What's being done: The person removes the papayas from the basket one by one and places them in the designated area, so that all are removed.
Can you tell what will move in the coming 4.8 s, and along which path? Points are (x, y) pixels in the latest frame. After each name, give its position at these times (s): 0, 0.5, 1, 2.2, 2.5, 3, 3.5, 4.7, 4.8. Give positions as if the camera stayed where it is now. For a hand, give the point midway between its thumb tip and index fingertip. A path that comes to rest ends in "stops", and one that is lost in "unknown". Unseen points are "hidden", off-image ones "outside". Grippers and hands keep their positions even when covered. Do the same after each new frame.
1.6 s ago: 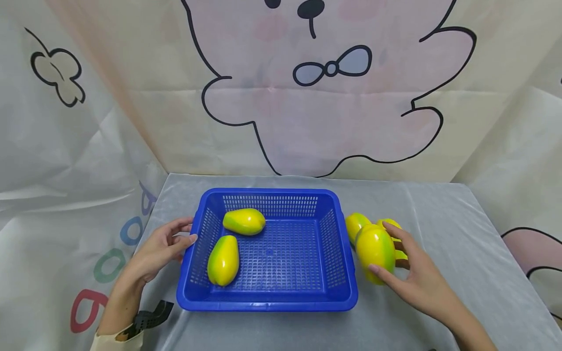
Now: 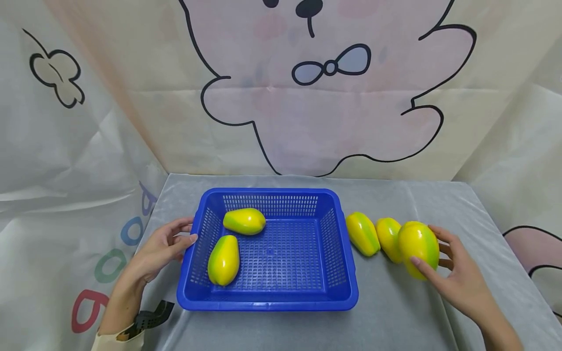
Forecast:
yellow-green papaya: (418, 249) (428, 243) (429, 238) (428, 239) (427, 241) (424, 242) stops
right hand: (425, 245) (436, 236) (437, 231) (432, 232) (431, 234) (427, 234) (425, 234) (428, 223) (424, 224)

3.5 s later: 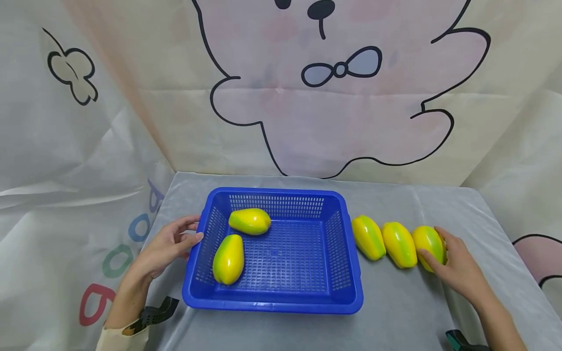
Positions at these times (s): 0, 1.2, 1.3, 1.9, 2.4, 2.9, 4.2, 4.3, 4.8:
right hand: (433, 240) (436, 229) (432, 230) (391, 226) (362, 221) (320, 241) (262, 243) (255, 246) (231, 268)

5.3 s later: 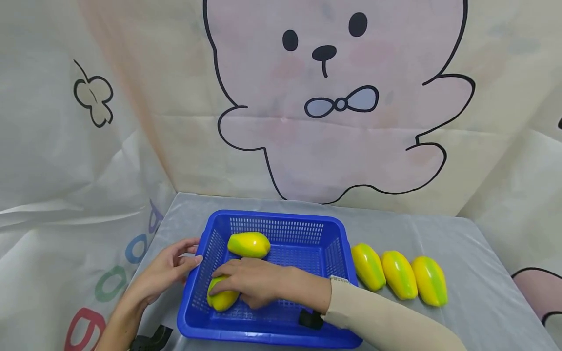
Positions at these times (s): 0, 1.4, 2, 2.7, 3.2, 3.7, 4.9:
yellow-green papaya: (223, 290) (233, 293) (242, 286) (261, 277) (270, 275) (280, 274) (302, 275)
right hand: (227, 297) (228, 302) (238, 292) (255, 284) (263, 280) (272, 276) (296, 273)

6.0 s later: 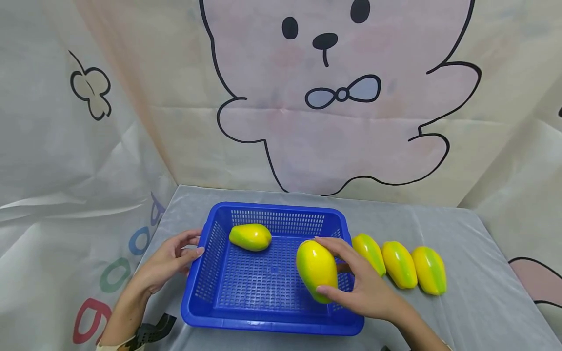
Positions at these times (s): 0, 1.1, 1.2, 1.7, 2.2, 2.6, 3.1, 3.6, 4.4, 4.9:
yellow-green papaya: (317, 270) (355, 275) (364, 273) (381, 277) (387, 282) (386, 287) (387, 295) (387, 302) (382, 305) (380, 304)
right hand: (321, 264) (359, 266) (367, 264) (385, 269) (390, 273) (388, 277) (386, 286) (383, 293) stops

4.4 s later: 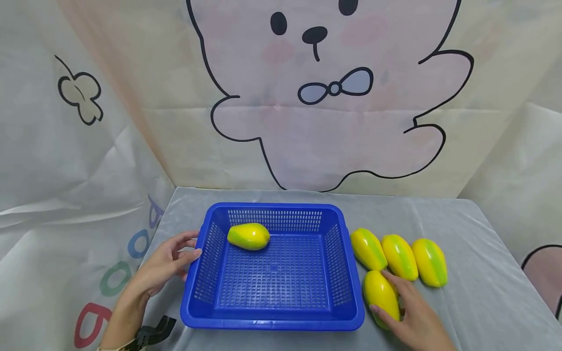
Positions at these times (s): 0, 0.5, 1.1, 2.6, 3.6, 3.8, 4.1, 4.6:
right hand: (379, 289) (381, 286) (391, 278) (313, 253) (276, 232) (269, 233) (258, 237) (241, 238)

